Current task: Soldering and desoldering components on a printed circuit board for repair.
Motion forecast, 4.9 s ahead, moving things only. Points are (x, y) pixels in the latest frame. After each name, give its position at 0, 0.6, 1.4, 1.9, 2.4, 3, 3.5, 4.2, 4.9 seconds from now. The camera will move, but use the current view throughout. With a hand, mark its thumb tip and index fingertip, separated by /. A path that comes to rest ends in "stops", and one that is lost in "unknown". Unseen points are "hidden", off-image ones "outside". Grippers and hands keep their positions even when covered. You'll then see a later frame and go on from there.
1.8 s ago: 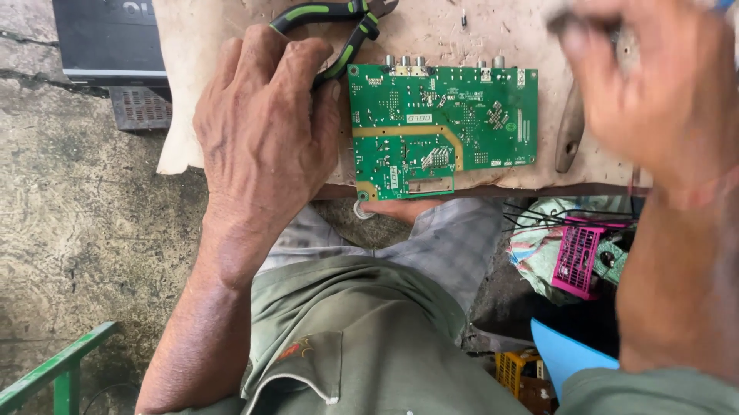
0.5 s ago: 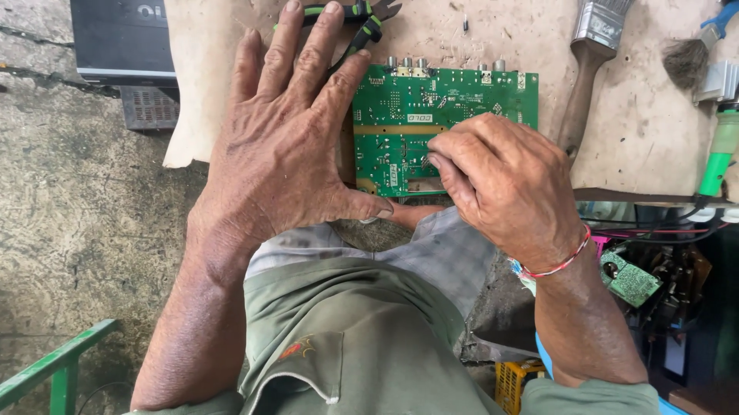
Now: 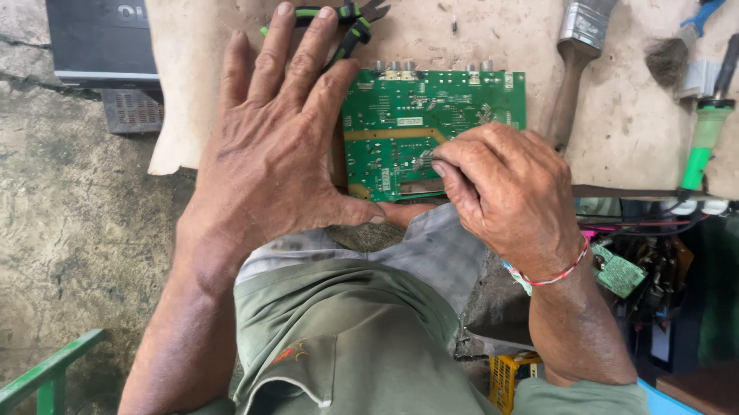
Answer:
green-handled soldering iron: (714, 112) (714, 112) (732, 118) (566, 300) (469, 279) (462, 278) (451, 282) (446, 290) (450, 291)
flat metal cutter blade: (428, 157) (617, 75) (605, 100) stops
green printed circuit board: (433, 129) (435, 129) (437, 126) (427, 126) (416, 124) (415, 126) stops
left hand: (415, 229)/(354, 62) (387, 227)/(352, 60) (398, 224)/(350, 56) (382, 229)/(339, 58) (385, 236)/(340, 63) (382, 239)/(338, 63) (381, 239)/(335, 67) stops
right hand: (441, 155)/(445, 154) (640, 87)/(653, 62) (714, 174)/(707, 143) (592, 320)/(534, 298) (477, 318)/(496, 292) (466, 317)/(483, 289) (452, 321)/(464, 297) (447, 330)/(459, 301) (450, 331)/(463, 301)

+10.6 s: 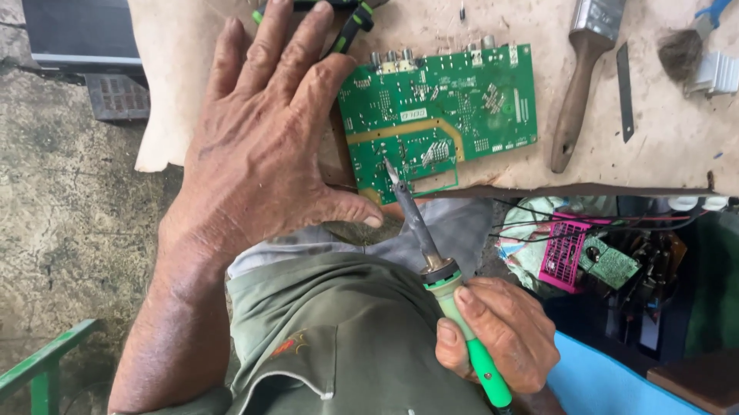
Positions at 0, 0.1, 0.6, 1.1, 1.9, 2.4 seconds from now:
right hand: (446, 324)/(460, 297) (446, 324)/(460, 297) (443, 323)/(456, 298) (439, 330)/(440, 312) (441, 329)/(453, 303) (443, 326)/(459, 299)

